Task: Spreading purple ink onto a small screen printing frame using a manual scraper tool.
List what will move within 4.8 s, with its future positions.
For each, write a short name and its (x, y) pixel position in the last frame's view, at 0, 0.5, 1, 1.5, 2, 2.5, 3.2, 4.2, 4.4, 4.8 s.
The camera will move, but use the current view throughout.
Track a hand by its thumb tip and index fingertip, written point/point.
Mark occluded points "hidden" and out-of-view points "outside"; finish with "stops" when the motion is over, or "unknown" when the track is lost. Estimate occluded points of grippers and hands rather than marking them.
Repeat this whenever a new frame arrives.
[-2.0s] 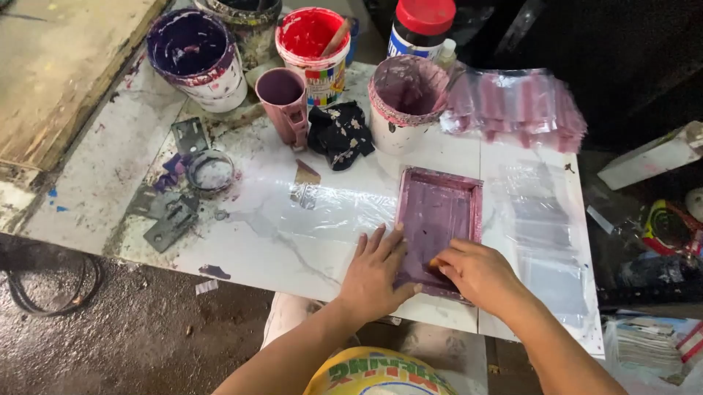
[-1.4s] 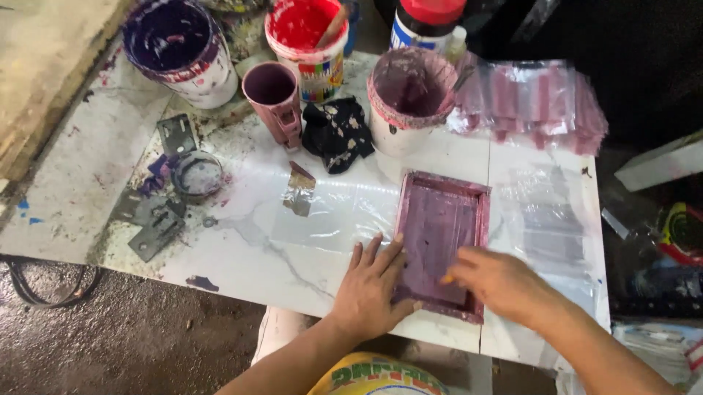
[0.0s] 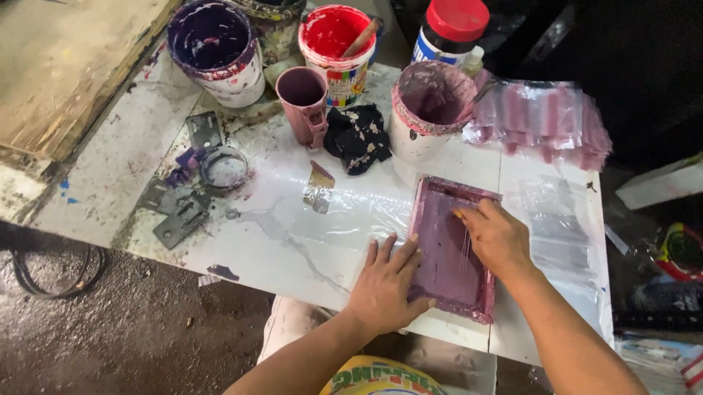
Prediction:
small yellow scraper: (460, 213) (474, 206) (444, 191) (438, 277) (481, 216) (458, 223) (441, 191) (480, 232) (457, 240) (454, 225)
right hand: (467, 216)/(461, 212) (481, 211)/(479, 203) (451, 194)/(447, 192) (446, 281)/(442, 283) (487, 219)/(480, 212) (463, 228)/(461, 225) (449, 195)/(443, 188) (488, 237)/(483, 236) (463, 245)/(455, 236) (458, 233)/(449, 225)

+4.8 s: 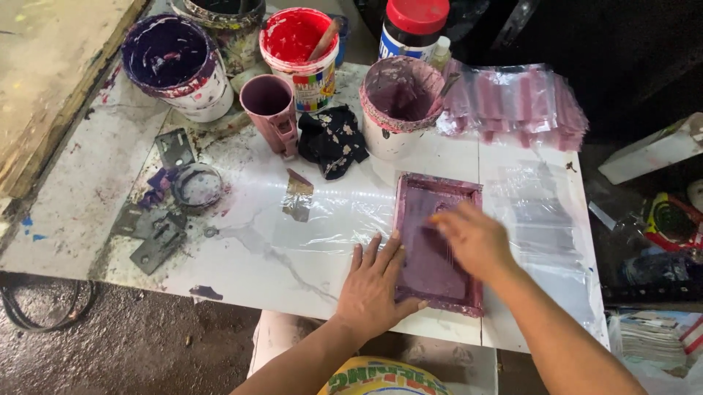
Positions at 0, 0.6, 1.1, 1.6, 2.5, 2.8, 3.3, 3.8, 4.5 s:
small yellow scraper: (437, 219) (456, 208) (433, 289) (459, 200) (443, 194) (441, 195) (439, 196) (435, 265) (437, 214)
right hand: (442, 227)/(432, 219) (464, 214)/(457, 207) (437, 295)/(433, 288) (466, 204)/(457, 203) (449, 197)/(450, 205) (452, 197)/(450, 205) (446, 199)/(448, 204) (456, 276)/(444, 278) (440, 217)/(443, 223)

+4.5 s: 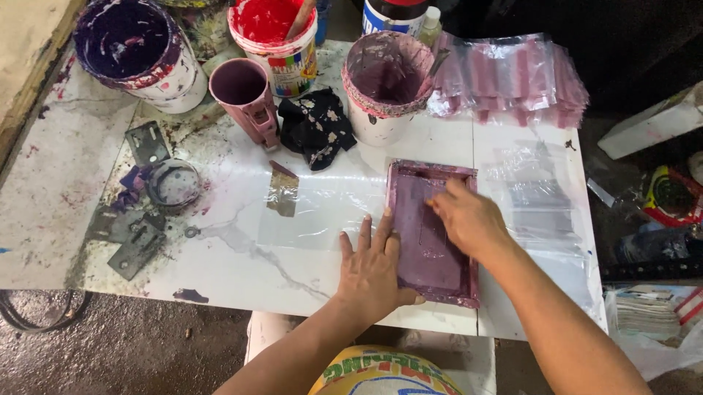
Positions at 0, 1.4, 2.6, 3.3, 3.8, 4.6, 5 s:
small yellow scraper: (432, 203) (440, 226) (435, 187) (429, 274) (433, 183) (434, 220) (422, 197)
right hand: (435, 207)/(439, 212) (443, 235)/(442, 230) (436, 194)/(438, 192) (449, 281)/(436, 280) (437, 186)/(439, 183) (441, 223)/(440, 217) (425, 201)/(426, 202)

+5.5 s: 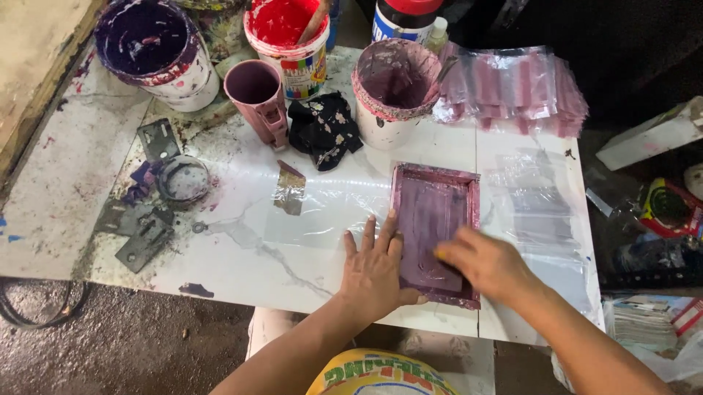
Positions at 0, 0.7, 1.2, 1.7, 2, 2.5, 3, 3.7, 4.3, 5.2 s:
small yellow scraper: (443, 253) (429, 264) (446, 199) (435, 190) (432, 272) (429, 183) (431, 277) (434, 202) (438, 197) (445, 211)
right hand: (442, 256)/(439, 254) (448, 274)/(432, 261) (454, 205)/(445, 199) (440, 194)/(438, 195) (444, 280)/(434, 272) (433, 188)/(434, 183) (444, 288)/(435, 283) (437, 207)/(438, 206) (441, 203)/(440, 199) (449, 216)/(448, 212)

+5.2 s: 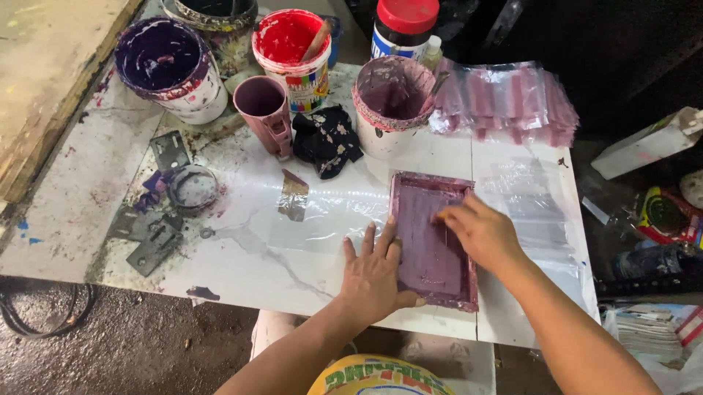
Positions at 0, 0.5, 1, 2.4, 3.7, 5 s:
small yellow scraper: (442, 216) (432, 221) (448, 217) (426, 243) (437, 258) (437, 294)
left hand: (422, 300)/(398, 244) (423, 301)/(397, 242) (424, 302)/(397, 242) (421, 300)/(398, 243) (423, 302)/(398, 242) (415, 272)/(395, 246)
right hand: (445, 221)/(444, 217) (436, 231)/(428, 219) (454, 217)/(446, 213) (429, 248)/(427, 250) (442, 261)/(436, 259) (466, 297)/(466, 278)

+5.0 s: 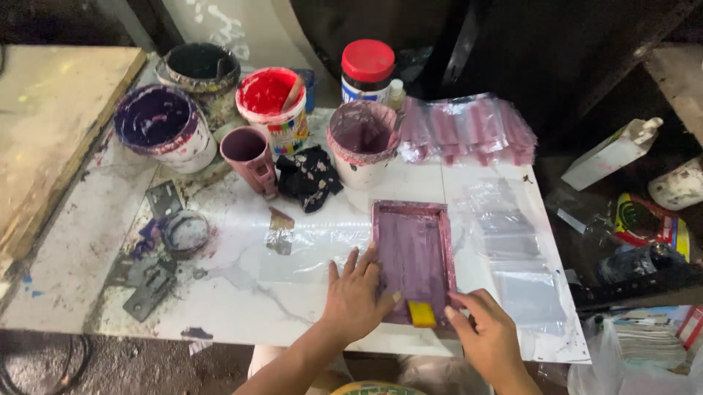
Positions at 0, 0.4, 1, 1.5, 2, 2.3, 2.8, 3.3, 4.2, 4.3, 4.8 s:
small purple-stained screen printing frame: (413, 263) (413, 263) (413, 263) (414, 263) (421, 260) (465, 240) (485, 251) (381, 277) (375, 265) stops
small yellow scraper: (422, 314) (422, 314) (422, 314) (423, 315) (435, 314) (480, 300) (497, 314) (394, 338) (379, 322) stops
left hand: (397, 293)/(378, 270) (336, 282)/(314, 248) (327, 290)/(303, 256) (326, 287)/(304, 257) (327, 287)/(305, 256) (326, 289)/(305, 257) (328, 291)/(303, 256) (333, 322)/(335, 298) (329, 291)/(332, 287) (329, 290)/(332, 284) (324, 295)/(330, 280)
right hand: (449, 313)/(448, 295) (450, 302)/(461, 293) (447, 299)/(458, 294) (448, 299)/(459, 294) (458, 299)/(463, 292) (503, 289)/(508, 282) (522, 303)/(526, 295) (422, 318)/(428, 300) (413, 319)/(420, 292) stops

